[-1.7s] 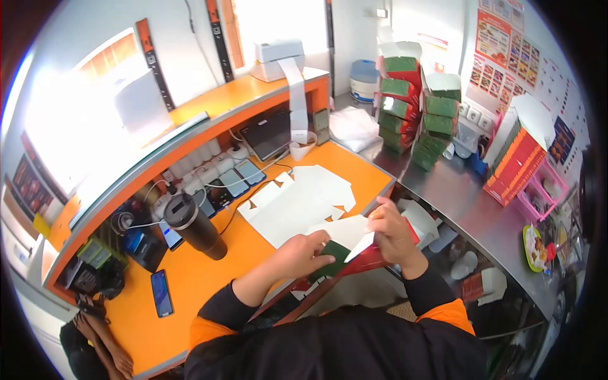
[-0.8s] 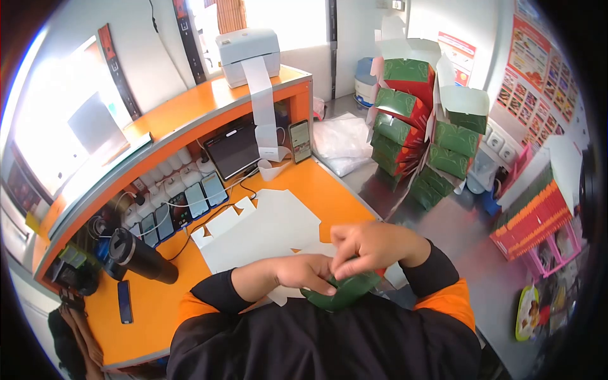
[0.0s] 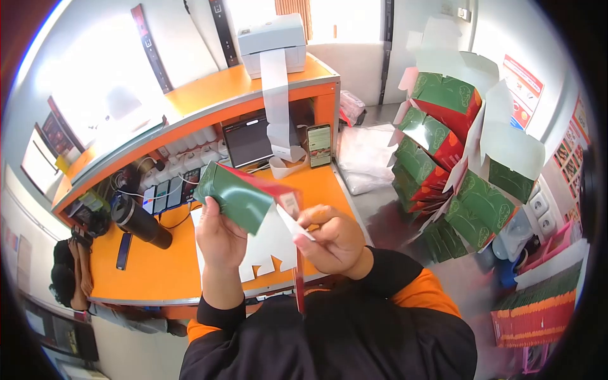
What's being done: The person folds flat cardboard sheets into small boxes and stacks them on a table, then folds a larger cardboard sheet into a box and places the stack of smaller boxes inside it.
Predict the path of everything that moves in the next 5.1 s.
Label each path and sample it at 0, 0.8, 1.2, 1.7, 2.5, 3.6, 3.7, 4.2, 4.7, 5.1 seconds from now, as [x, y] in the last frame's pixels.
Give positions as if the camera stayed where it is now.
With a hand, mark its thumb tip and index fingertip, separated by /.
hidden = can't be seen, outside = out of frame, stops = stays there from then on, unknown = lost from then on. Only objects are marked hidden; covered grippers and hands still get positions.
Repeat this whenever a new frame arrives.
red and green cardboard box: [258, 204] [264, 220] [299, 214] [474, 341] [451, 284] [455, 292] stops
red and green cardboard box: [264, 249] [264, 249] [264, 249] [264, 249] [248, 215] [237, 198] [257, 245] [265, 273] [268, 277] [275, 237]
left hand: [205, 198]/[222, 180] [287, 267]/[306, 260] [274, 270]/[288, 273] [260, 278]/[265, 252] [216, 222]/[216, 223] [224, 243]/[231, 216] [220, 273]/[238, 251] [230, 305]/[262, 299] [233, 312]/[266, 305] [146, 273]/[196, 268]
right hand: [292, 247]/[301, 243] [364, 204]/[357, 170] [351, 234]/[360, 217] [491, 341]/[497, 312] [451, 275]/[457, 269] [226, 254]/[226, 222] [229, 267]/[224, 231] [246, 296]/[235, 285] [249, 311]/[237, 298] [288, 278]/[300, 229]

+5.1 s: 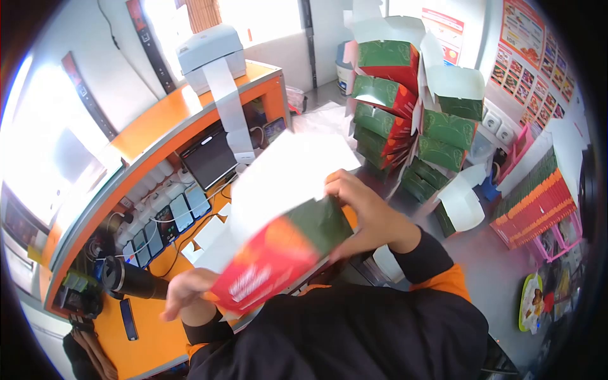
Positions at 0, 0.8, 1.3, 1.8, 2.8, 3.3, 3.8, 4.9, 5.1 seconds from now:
red and green cardboard box: [285, 228] [232, 219] [201, 234] [195, 265] [306, 334] [476, 221] [466, 212] stops
red and green cardboard box: [211, 245] [211, 245] [211, 245] [211, 245] [211, 245] [211, 245] [262, 244] [249, 246] [339, 285]
left hand: [183, 319]/[234, 285] [211, 236]/[200, 216] [192, 237]/[168, 213] [192, 257]/[177, 222] [268, 307]/[290, 288] [265, 282]/[261, 268] [243, 261]/[242, 259] [283, 256]/[281, 230] [334, 300]/[346, 285]
right hand: [330, 247]/[321, 198] [248, 280]/[231, 235] [253, 257]/[254, 254] [254, 279]/[261, 281] [332, 336]/[319, 324] [488, 248]/[490, 246] [480, 216]/[487, 206] [306, 267]/[294, 237] [356, 275]/[333, 247]

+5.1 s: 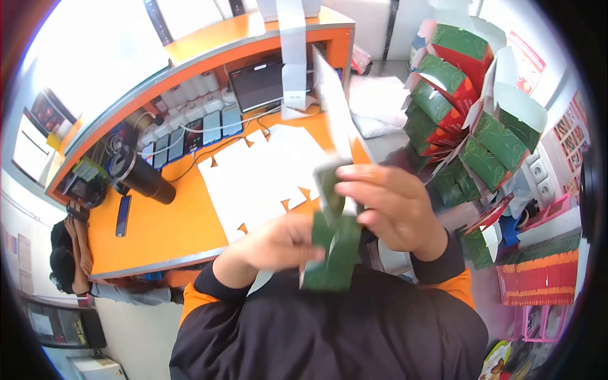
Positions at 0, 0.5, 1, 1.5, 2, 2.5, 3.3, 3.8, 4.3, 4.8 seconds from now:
red and green cardboard box: [334, 204] [340, 234] [330, 233] [316, 236] [301, 195] [291, 173] [304, 161] [306, 183] [357, 222] [388, 276]
left hand: [322, 251]/[343, 240] [329, 276]/[361, 258] [317, 265]/[345, 267] [304, 279]/[326, 280] [230, 256]/[271, 248] [224, 195]/[216, 186] [284, 181]/[282, 160] [315, 194]/[311, 161] [368, 239]/[378, 223] [391, 284]/[405, 273]
right hand: [357, 226]/[346, 183] [367, 271]/[344, 248] [360, 262]/[338, 238] [342, 265]/[328, 252] [317, 247]/[304, 199] [353, 165]/[348, 148] [307, 229]/[310, 189] [356, 221]/[369, 221] [408, 214]/[405, 187] [413, 273]/[399, 267]

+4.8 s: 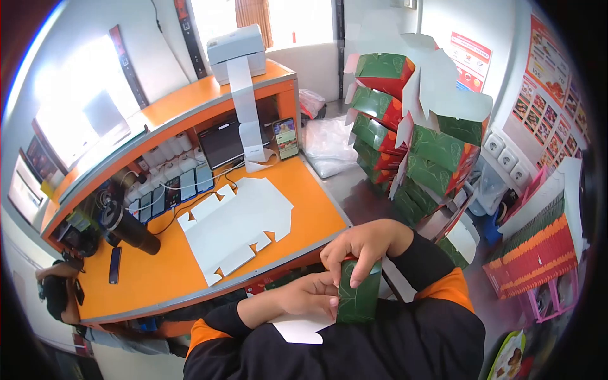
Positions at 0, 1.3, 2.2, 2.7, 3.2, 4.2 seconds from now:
red and green cardboard box: [337, 294] [471, 224] [466, 230] stops
red and green cardboard box: [236, 226] [238, 194] [191, 199] [237, 234] [212, 267] [214, 199]
left hand: [336, 299]/[351, 289] [217, 225]/[218, 221] [199, 215]/[205, 200] [237, 284]/[253, 281] [244, 293]/[255, 292] [179, 220]/[181, 209]
right hand: [351, 286]/[337, 283] [476, 235]/[481, 223] [225, 238]/[217, 212] [245, 233]/[233, 213] [241, 272]/[225, 264] [213, 258]/[201, 220]

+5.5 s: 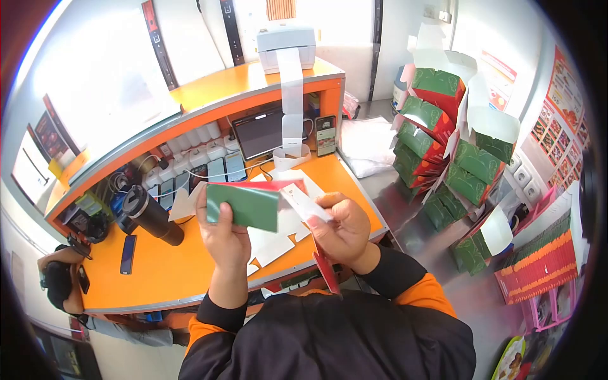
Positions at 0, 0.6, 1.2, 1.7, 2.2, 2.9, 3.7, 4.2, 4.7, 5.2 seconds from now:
red and green cardboard box: [271, 209] [272, 221] [338, 295] [554, 216] [522, 223] [492, 238] stops
red and green cardboard box: [271, 242] [271, 242] [271, 242] [271, 242] [271, 242] [278, 180] [273, 195] [247, 180] [309, 238] [301, 222]
left hand: [224, 206]/[209, 185] [288, 238]/[291, 214] [342, 298]/[356, 288] [289, 253]/[288, 232] [277, 256]/[278, 236] [246, 195]/[251, 186] [261, 215]/[263, 191] [279, 218]/[289, 200] [299, 293]/[320, 277] [204, 300]/[258, 285]
right hand: [308, 232]/[317, 217] [300, 243]/[303, 229] [360, 278]/[344, 275] unknown

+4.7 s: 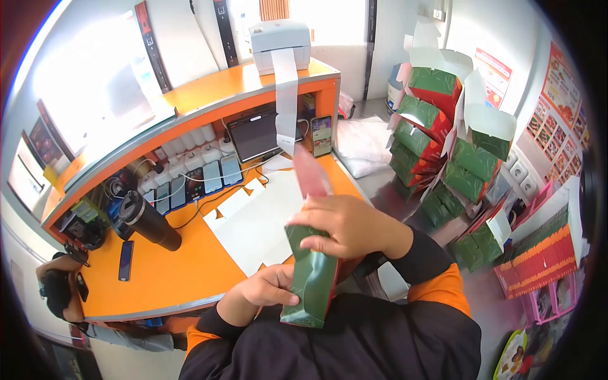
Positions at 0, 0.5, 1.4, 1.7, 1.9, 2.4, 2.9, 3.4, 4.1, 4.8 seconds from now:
red and green cardboard box: [312, 242] [301, 225] [263, 191] [253, 208] [246, 220] [273, 236] [336, 303] [542, 184] [505, 224] [507, 224]
red and green cardboard box: [255, 223] [255, 223] [255, 223] [255, 223] [255, 223] [255, 223] [255, 223] [255, 223] [255, 223] [311, 216]
left hand: [302, 298]/[322, 280] [206, 308]/[260, 290] [221, 216]/[223, 193] [204, 215]/[201, 193] [225, 232]/[214, 202] [277, 250]/[282, 219] [341, 300]/[356, 288] [294, 256]/[292, 231] [289, 234]/[287, 231] [266, 216]/[263, 187]
right hand: [308, 241]/[295, 223] [341, 260]/[330, 203] [263, 249]/[251, 243] [282, 248]/[285, 238] [282, 249]/[291, 252] [300, 255]/[306, 244] [353, 282]/[337, 276] [546, 253]/[553, 252] [510, 234]/[510, 229] [344, 257]/[332, 243]

